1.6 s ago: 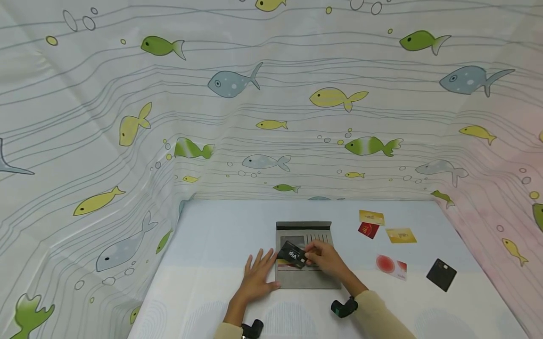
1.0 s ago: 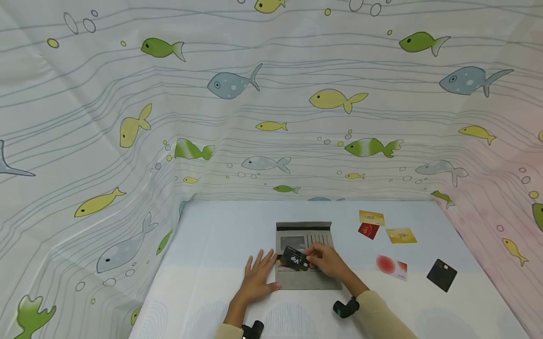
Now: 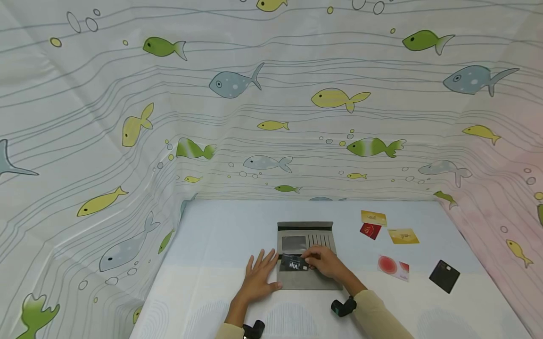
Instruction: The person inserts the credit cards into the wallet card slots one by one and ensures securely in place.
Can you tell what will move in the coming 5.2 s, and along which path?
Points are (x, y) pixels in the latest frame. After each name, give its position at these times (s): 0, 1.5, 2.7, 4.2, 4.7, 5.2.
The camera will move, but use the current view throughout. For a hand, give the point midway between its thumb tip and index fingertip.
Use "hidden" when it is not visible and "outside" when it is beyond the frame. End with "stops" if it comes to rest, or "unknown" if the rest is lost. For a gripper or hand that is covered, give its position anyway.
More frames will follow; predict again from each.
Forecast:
right hand: (299, 261) (297, 270) (295, 270) (376, 261) (397, 269) (398, 273)

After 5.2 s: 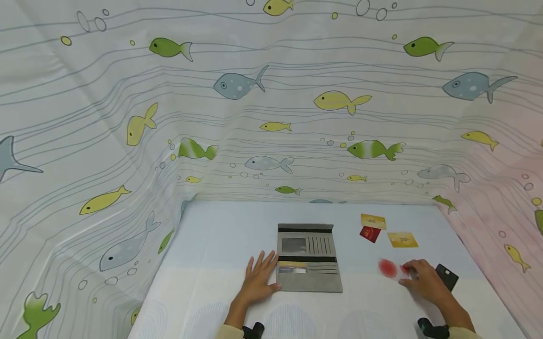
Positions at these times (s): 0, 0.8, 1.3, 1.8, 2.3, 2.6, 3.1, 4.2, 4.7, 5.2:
white card with red circle: (394, 270) (389, 274) (365, 271) (344, 260) (329, 250) (324, 249) (325, 254) (322, 261) stops
right hand: (398, 276) (400, 274) (375, 268) (353, 260) (336, 254) (332, 253) (332, 254) (327, 256) (326, 259) (324, 262)

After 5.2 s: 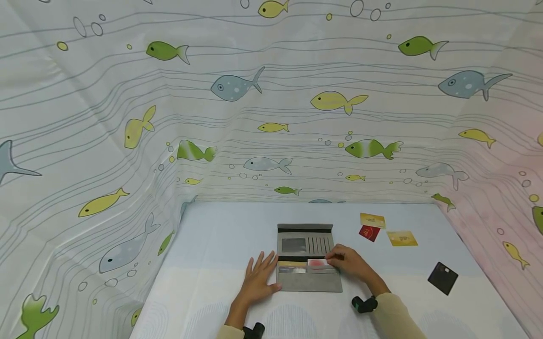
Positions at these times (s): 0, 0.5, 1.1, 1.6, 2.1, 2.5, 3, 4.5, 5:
right hand: (323, 262) (323, 264) (323, 265) (322, 265) (332, 263) (357, 263) (407, 265) unknown

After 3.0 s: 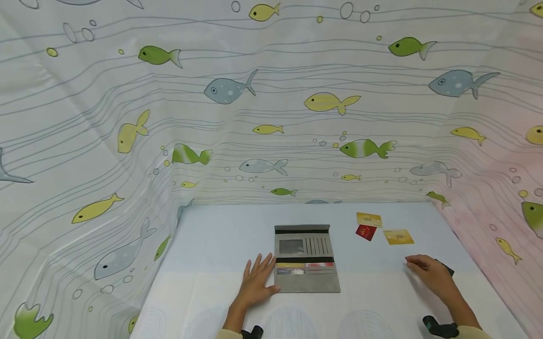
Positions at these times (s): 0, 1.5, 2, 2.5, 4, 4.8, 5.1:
black card with chip: (444, 270) hidden hidden hidden (347, 268) (330, 255) (325, 253)

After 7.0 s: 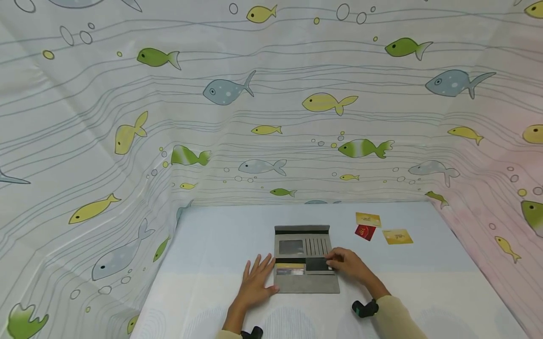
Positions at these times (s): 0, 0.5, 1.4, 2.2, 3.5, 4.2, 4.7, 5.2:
right hand: (322, 263) (322, 268) (323, 273) (323, 271) (330, 261) (388, 236) (407, 238) (399, 240)

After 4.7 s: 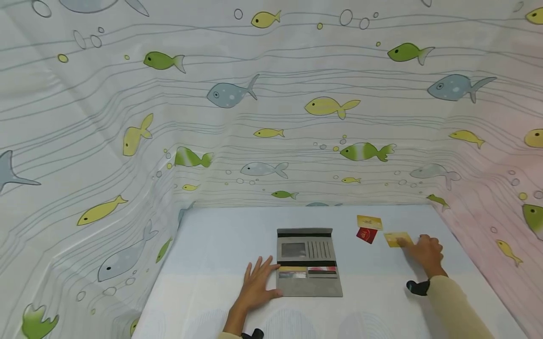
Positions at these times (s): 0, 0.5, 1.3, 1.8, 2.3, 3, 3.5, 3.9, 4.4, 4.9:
gold VIP card: (399, 239) (399, 239) (401, 242) (404, 243) (401, 248) (385, 251) (362, 252) (348, 254) (333, 260) (328, 264)
right hand: (408, 241) (400, 242) (407, 244) (414, 243) (410, 245) (394, 252) (372, 254) (357, 258) (343, 265) (340, 270)

